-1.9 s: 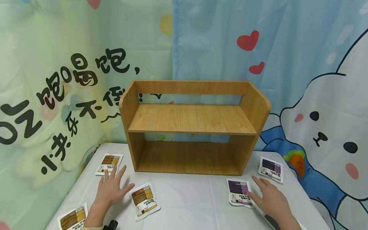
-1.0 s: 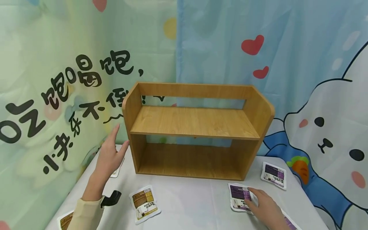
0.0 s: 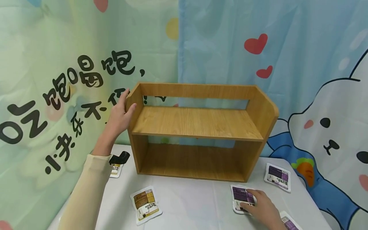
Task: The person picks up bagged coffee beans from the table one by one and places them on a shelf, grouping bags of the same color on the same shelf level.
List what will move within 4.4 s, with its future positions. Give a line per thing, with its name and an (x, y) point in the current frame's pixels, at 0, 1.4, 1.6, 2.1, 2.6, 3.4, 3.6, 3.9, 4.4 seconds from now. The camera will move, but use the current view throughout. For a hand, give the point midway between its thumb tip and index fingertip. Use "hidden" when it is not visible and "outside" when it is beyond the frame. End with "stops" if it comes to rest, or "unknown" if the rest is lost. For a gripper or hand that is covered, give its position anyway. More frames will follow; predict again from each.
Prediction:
purple and white coffee bag: (244, 199) (242, 198) (240, 197) (230, 186) (211, 170) (184, 134) (176, 126) (170, 116) (166, 113)
right hand: (250, 193) (248, 189) (247, 187) (236, 178) (219, 163) (193, 129) (187, 121) (181, 112) (178, 110)

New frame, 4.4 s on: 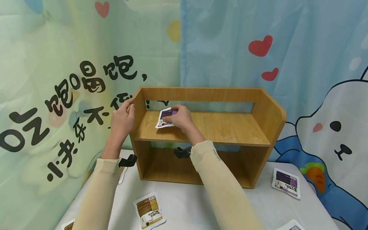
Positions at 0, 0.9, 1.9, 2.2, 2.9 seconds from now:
right hand: (180, 114) (180, 117) (182, 119) (184, 115) (213, 141)

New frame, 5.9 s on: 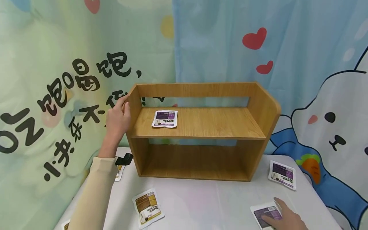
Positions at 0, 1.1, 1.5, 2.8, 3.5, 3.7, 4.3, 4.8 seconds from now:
purple and white coffee bag: (269, 217) (230, 160) (216, 138) (200, 115) (198, 119) stops
right hand: (272, 202) (238, 146) (225, 127) (211, 108) (210, 112) stops

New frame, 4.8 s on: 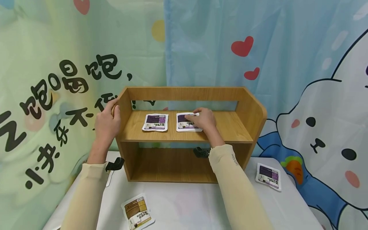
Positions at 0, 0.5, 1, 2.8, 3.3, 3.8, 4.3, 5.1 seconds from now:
right hand: (201, 115) (210, 123) (233, 142) (279, 165) (275, 167) (271, 168) (271, 169) (270, 165)

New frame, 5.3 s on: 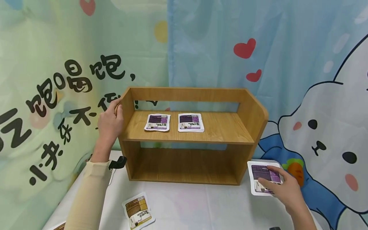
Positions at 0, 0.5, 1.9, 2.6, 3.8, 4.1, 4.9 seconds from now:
purple and white coffee bag: (266, 178) (252, 156) (222, 118) (221, 121) stops
right hand: (270, 167) (257, 148) (231, 114) (229, 117) (230, 116) (231, 114) (261, 103)

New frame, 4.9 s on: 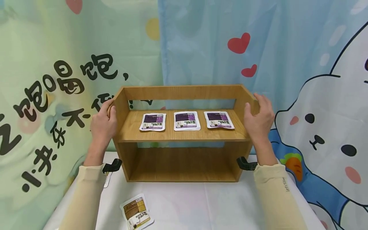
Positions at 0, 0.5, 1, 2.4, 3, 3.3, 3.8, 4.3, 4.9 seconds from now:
yellow-brown and white coffee bag: (137, 213) (137, 213) (137, 213) (136, 210) (134, 206) (134, 204) (138, 195) (145, 172) (151, 163)
left hand: (130, 104) (124, 121) (123, 155) (149, 197) (149, 189) (153, 190) (157, 183) (163, 162) (169, 155)

